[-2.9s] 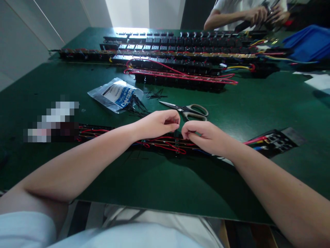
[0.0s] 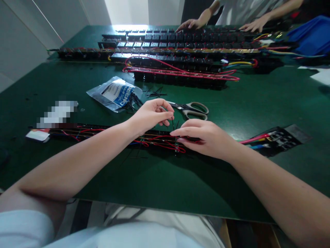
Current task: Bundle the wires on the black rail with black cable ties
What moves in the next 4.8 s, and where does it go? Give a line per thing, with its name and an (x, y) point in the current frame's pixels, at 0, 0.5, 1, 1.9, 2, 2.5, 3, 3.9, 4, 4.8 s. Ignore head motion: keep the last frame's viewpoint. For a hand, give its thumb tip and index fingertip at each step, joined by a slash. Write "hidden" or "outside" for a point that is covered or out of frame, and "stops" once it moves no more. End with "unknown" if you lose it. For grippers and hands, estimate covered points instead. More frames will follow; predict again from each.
black cable tie: (172, 121) (172, 122) (170, 122) (196, 117) (196, 118) (186, 124) (184, 126) (185, 124) (186, 121) (180, 128)
left hand: (174, 114)/(173, 112) (174, 114)/(174, 112) (171, 115)/(173, 113) (179, 127)/(182, 123) (179, 126)/(182, 123) (182, 126)/(186, 122) (182, 127)/(189, 123) (180, 126)/(183, 120) (181, 126)/(182, 122) (173, 124)/(182, 129)
right hand: (181, 139)/(170, 136) (180, 140)/(171, 139) (180, 141)/(170, 138) (191, 117)/(188, 120) (190, 118)/(187, 122) (181, 129)/(184, 136) (179, 132)/(180, 136) (183, 126)/(187, 122) (185, 123)/(189, 119) (181, 133)/(182, 131)

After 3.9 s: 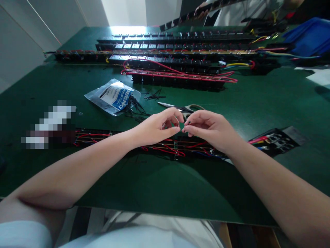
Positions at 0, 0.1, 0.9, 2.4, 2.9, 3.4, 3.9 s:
black cable tie: (184, 128) (185, 126) (180, 132) (183, 135) (181, 134) (180, 137) (180, 138)
left hand: (179, 130)/(182, 124) (180, 130)/(181, 126) (172, 128)/(181, 133) (175, 156)/(178, 139) (175, 156)/(177, 136) (175, 154)/(179, 135) (171, 154)/(179, 136)
right hand: (182, 130)/(186, 126) (184, 127)/(188, 123) (180, 137)/(181, 135) (184, 124)/(184, 129) (181, 133)/(180, 135) (180, 139)/(179, 140) (180, 141)/(180, 142)

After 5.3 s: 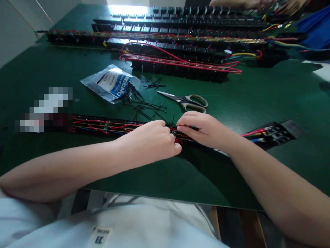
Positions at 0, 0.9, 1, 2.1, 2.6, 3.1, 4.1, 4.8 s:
left hand: (168, 142)/(167, 146) (171, 138)/(170, 143) (171, 139)/(171, 143) (171, 142)/(171, 145) (170, 142)/(169, 144) (175, 139)/(174, 139) (174, 139)/(172, 139) (172, 137)/(173, 138)
right hand: (178, 128)/(178, 132) (177, 129)/(176, 131) (178, 129)/(177, 131) (179, 132)/(183, 133) (179, 131)/(180, 132) (180, 134)/(181, 134) (179, 134)/(181, 137) (178, 135)/(182, 138)

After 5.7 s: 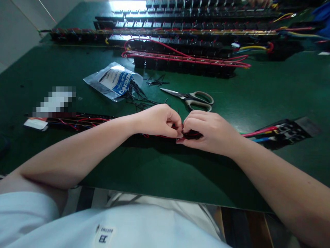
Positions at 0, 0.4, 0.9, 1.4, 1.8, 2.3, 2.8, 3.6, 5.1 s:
left hand: (178, 135)/(176, 137) (177, 137)/(174, 136) (179, 136)/(175, 135) (178, 134)/(176, 135) (176, 135)/(176, 136) (178, 132)/(177, 134) (181, 134)/(179, 137) (186, 141)/(182, 146) (183, 156)/(177, 162)
right hand: (179, 138)/(188, 137) (182, 136)/(186, 137) (182, 136)/(185, 137) (181, 135)/(187, 139) (181, 135)/(186, 138) (180, 137)/(184, 137) (181, 136)/(184, 139) (181, 139)/(181, 138) (181, 138)/(180, 138)

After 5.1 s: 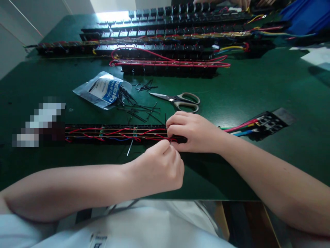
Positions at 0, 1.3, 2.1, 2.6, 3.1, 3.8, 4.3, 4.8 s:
left hand: (174, 156)/(168, 162) (178, 154)/(171, 166) (178, 157)/(171, 167) (175, 163)/(169, 166) (174, 164)/(169, 166) (177, 160)/(172, 166) (177, 160)/(172, 168) (177, 167)/(170, 166)

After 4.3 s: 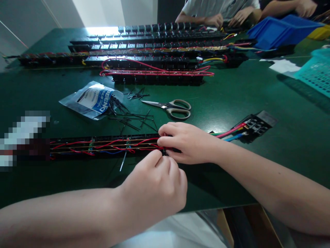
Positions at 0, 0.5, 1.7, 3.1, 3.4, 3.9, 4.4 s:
black cable tie: (163, 152) (167, 151) (164, 145) (168, 147) (169, 147) (166, 150) (166, 150)
left hand: (174, 169)/(169, 179) (175, 176)/(168, 176) (160, 146)/(159, 149) (169, 154)/(166, 162) (167, 156)/(166, 162) (158, 126)/(150, 127) (162, 125)/(159, 130)
right hand: (165, 149)/(161, 147) (163, 151)/(161, 147) (166, 149)/(161, 144) (163, 146)/(165, 145) (165, 146)/(166, 146) (178, 111)/(176, 110) (185, 112)/(183, 111)

